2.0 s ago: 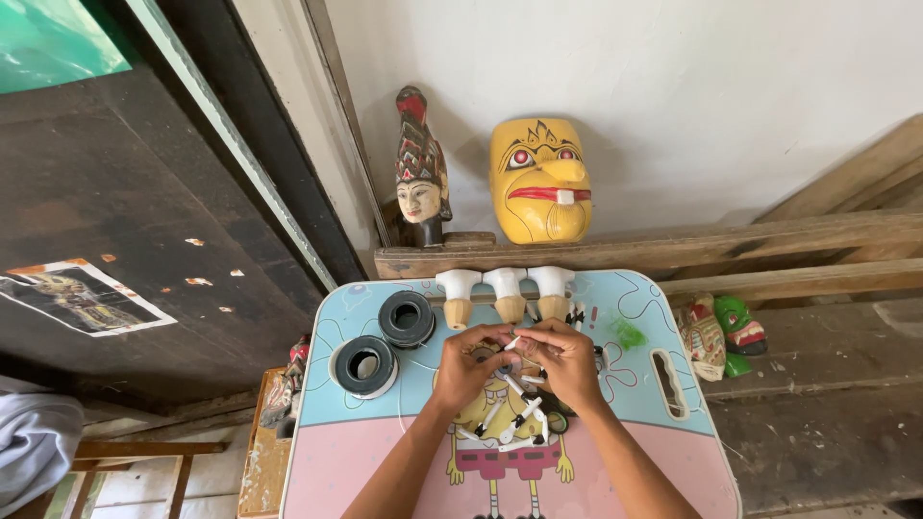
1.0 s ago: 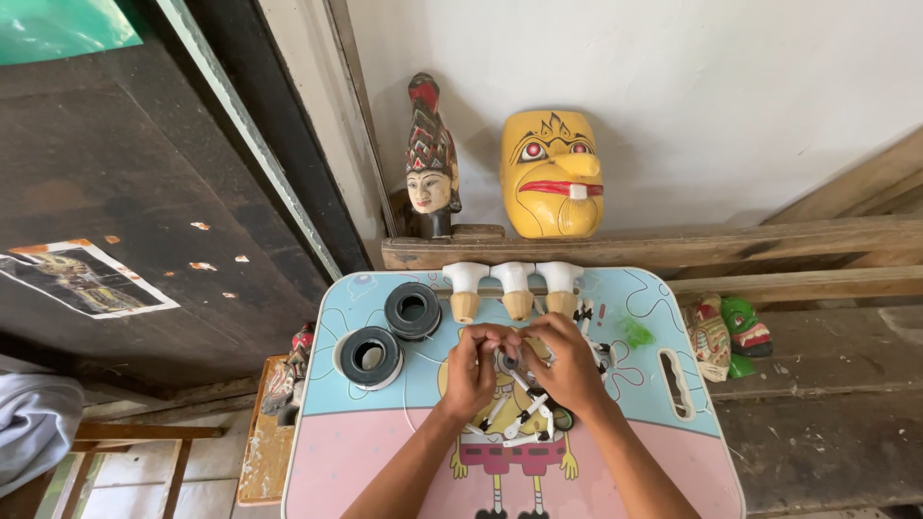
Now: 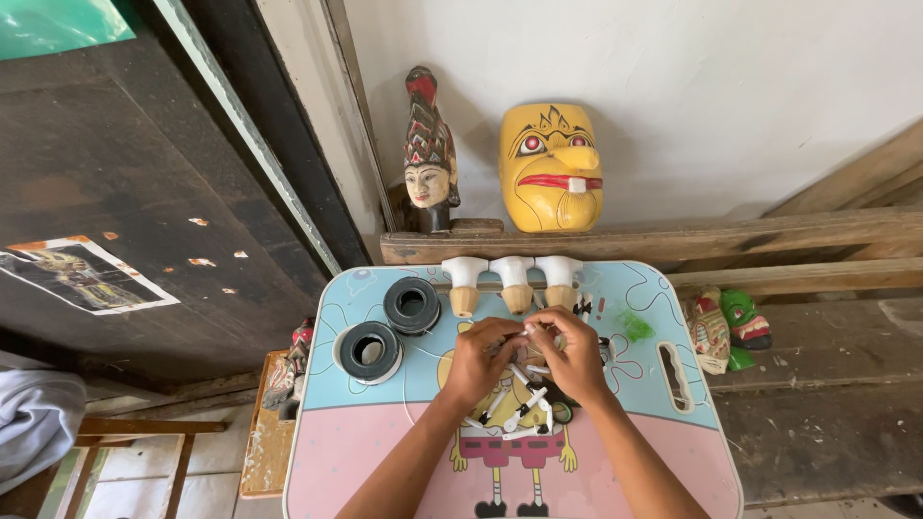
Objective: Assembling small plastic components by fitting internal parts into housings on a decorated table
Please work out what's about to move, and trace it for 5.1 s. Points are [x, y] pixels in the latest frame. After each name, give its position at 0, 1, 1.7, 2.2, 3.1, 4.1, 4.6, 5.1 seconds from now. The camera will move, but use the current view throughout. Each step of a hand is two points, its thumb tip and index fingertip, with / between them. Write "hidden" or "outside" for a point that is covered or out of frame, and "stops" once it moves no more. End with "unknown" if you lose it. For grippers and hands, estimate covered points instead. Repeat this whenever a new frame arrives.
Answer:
white jointed puppet arm with black bands: [519, 368] [538, 349] [530, 357] [521, 349] [528, 357] [523, 361] [521, 370] [529, 366]
left hand: [530, 339]/[530, 328] [531, 350]/[533, 344] [526, 350]/[528, 343] [521, 347]/[527, 335] [517, 344]/[516, 331] [513, 331]/[515, 358] [515, 342]/[512, 363] [517, 353]/[516, 360]
right hand: [531, 325]/[524, 324] [547, 316]/[540, 318] [534, 325]/[527, 335] [534, 327]/[528, 338] [524, 329]/[519, 335] [520, 334]/[512, 333] [515, 354]/[505, 351] [533, 333]/[525, 331]

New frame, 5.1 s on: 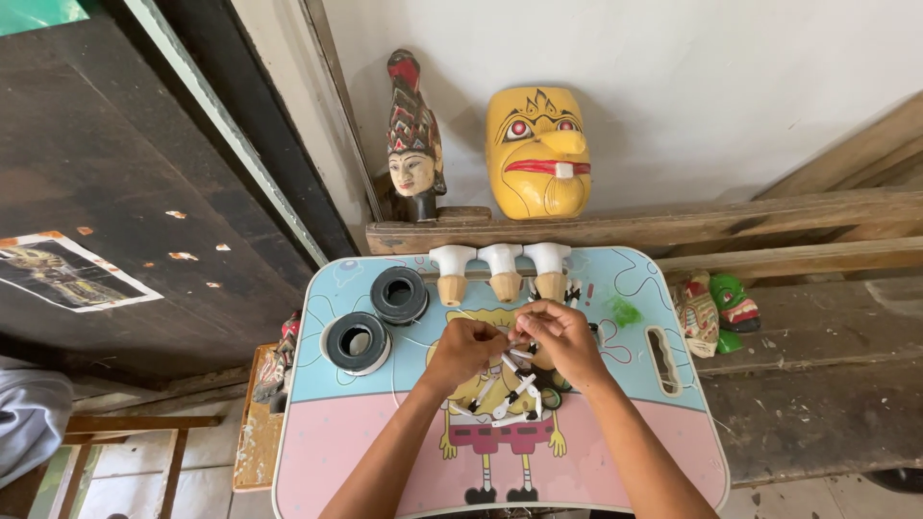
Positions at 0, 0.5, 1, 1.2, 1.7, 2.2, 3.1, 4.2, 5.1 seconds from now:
white jointed puppet arm with black bands: [516, 355] [514, 359] [516, 352] [509, 316] [508, 313] [509, 308] [515, 327] stops
left hand: [504, 342]/[504, 349] [508, 345]/[504, 348] [503, 329]/[505, 328] stops
right hand: [520, 322]/[512, 320] [522, 331]/[519, 338] [519, 322]/[510, 314] [519, 321]/[515, 311] [515, 323]/[510, 318] [511, 324]/[501, 322] [522, 324]/[513, 325] [516, 326]/[512, 330] [518, 320]/[513, 319]

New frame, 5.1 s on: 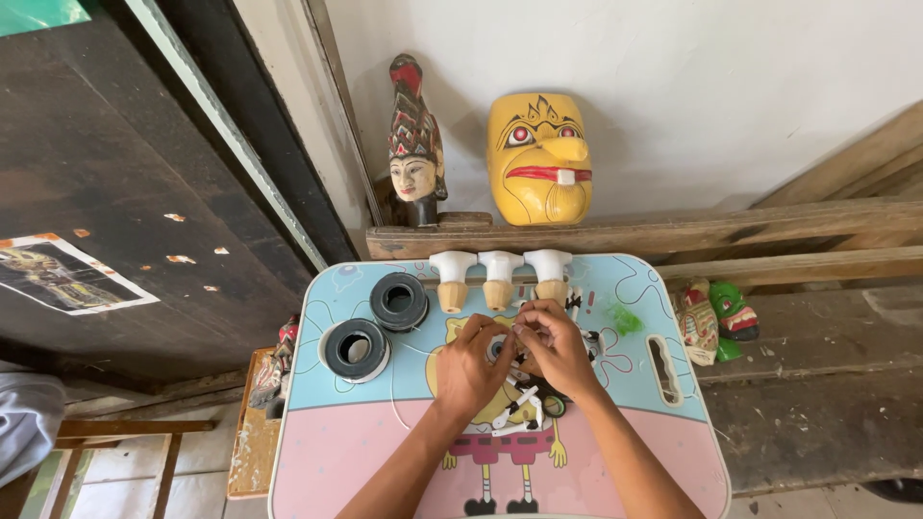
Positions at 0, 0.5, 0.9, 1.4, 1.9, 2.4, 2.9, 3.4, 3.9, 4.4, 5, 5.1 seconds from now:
white jointed puppet arm with black bands: [515, 329] [513, 330] [514, 328] [514, 322] [516, 327] [517, 309] [510, 316] [513, 322] [517, 321] [516, 313] [509, 319] [508, 321]
left hand: [510, 337]/[505, 337] [500, 332]/[496, 334] [500, 334]/[502, 337] [511, 340]/[507, 337] [493, 330]/[494, 334] [471, 322]/[483, 330] [468, 324]/[478, 329] [498, 344]/[495, 361] [505, 354]/[505, 366] [505, 350]/[506, 345] [506, 345]/[510, 356] [506, 347]/[510, 359]

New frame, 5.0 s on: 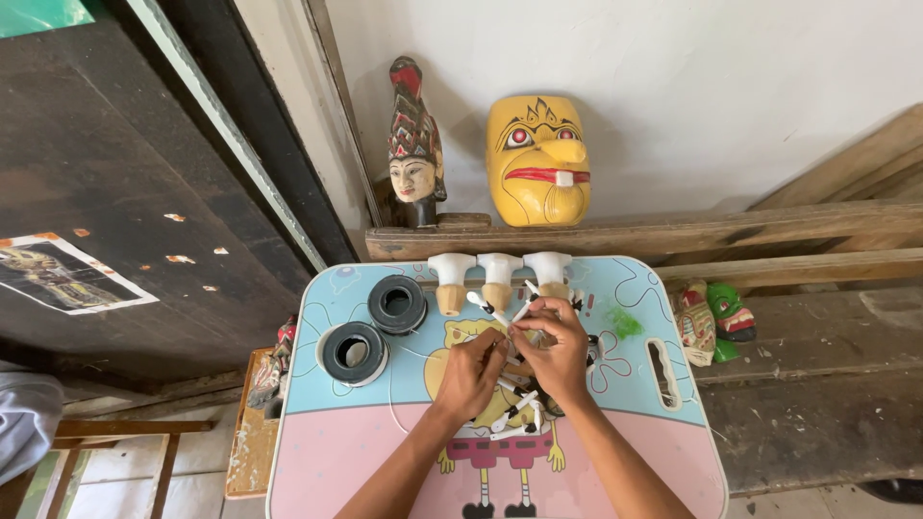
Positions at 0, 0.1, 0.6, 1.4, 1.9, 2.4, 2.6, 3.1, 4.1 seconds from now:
white jointed puppet arm with black bands: [506, 319] [505, 320] [505, 347] [501, 359] [500, 340] [499, 344] [500, 343] [509, 340] [510, 334]
left hand: [503, 345]/[507, 356] [503, 347]/[506, 358] [488, 329]/[498, 346] [489, 325]/[495, 345] [490, 321]/[495, 341] [487, 319]/[493, 340] [490, 319]/[498, 337] [492, 320]/[502, 323] [501, 324]/[505, 316]
right hand: [514, 327]/[516, 324] [512, 331]/[515, 325] [523, 322]/[507, 312] [498, 340]/[496, 334] [503, 333]/[499, 331] [501, 338]/[498, 336] [498, 335]/[497, 330] [511, 325]/[504, 323] [511, 324]/[509, 318]

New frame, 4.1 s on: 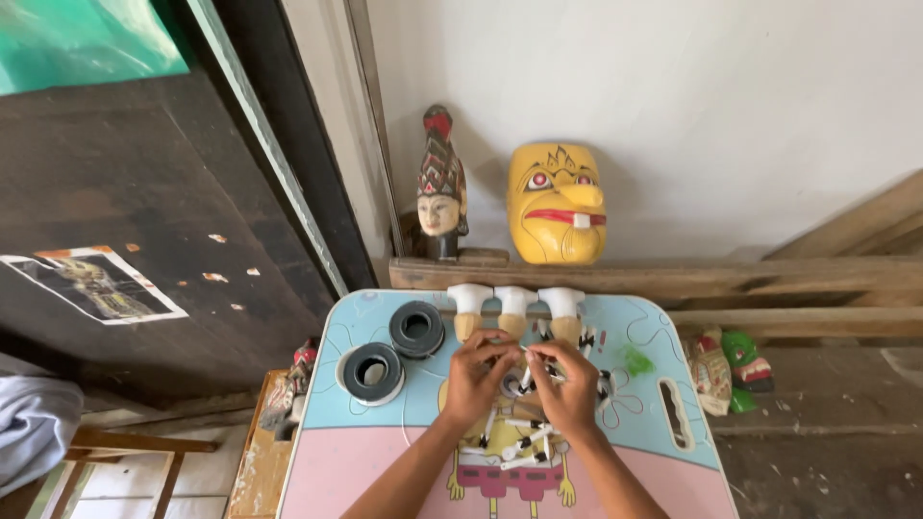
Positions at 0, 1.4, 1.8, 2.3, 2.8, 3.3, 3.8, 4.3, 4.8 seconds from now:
white jointed puppet arm with black bands: [526, 366] [524, 377] [521, 375] [498, 331] [496, 326] [524, 323] [526, 324] [509, 354] [507, 346]
left hand: [518, 356]/[522, 348] [523, 358]/[524, 358] [502, 349]/[511, 353] [474, 348]/[483, 349] [483, 353]/[490, 351] [514, 366]/[519, 368] [517, 367]/[521, 367] [509, 357]/[499, 322] [514, 357]/[518, 358]
right hand: [528, 356]/[525, 350] [585, 339]/[577, 334] [564, 339]/[563, 331] [530, 357]/[524, 352] [540, 367]/[535, 347] [518, 361]/[518, 349] [522, 359]/[521, 350] stops

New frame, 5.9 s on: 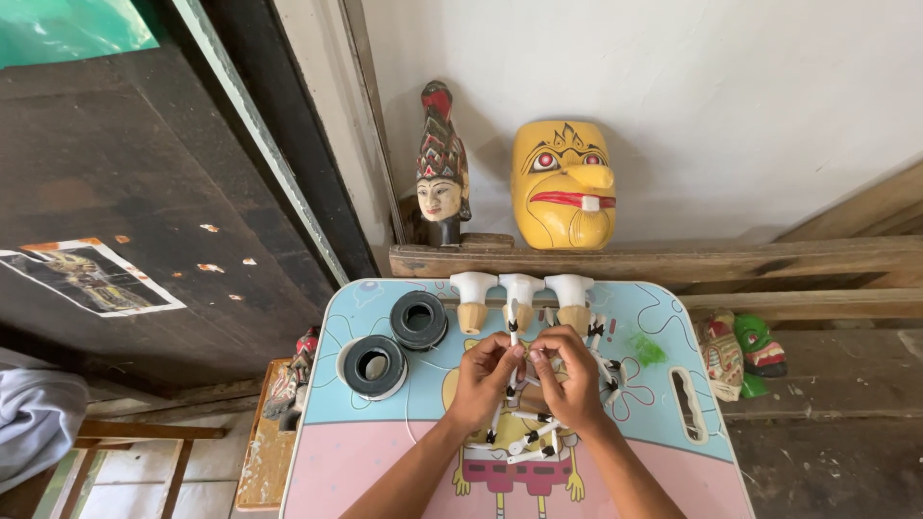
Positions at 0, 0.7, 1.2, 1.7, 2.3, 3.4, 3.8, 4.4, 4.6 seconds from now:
white jointed puppet arm with black bands: [513, 329] [513, 338] [500, 327] [489, 323] [490, 323] [485, 321] [490, 321] stops
black-handled scissors: [580, 424] [580, 424] [581, 426] [561, 397] [543, 396] [539, 379] [531, 381] stops
left hand: [521, 349]/[525, 360] [521, 349]/[521, 354] [508, 340]/[509, 347] [502, 335]/[506, 341] [503, 334]/[506, 343] [498, 334]/[500, 347] [504, 335]/[504, 348] stops
right hand: [534, 352]/[532, 350] [536, 348]/[529, 345] [545, 415]/[550, 407] [540, 391]/[538, 392] [534, 367]/[525, 369] [527, 403]/[531, 349] [518, 407]/[523, 328] [515, 409]/[528, 329] [512, 411]/[512, 337]

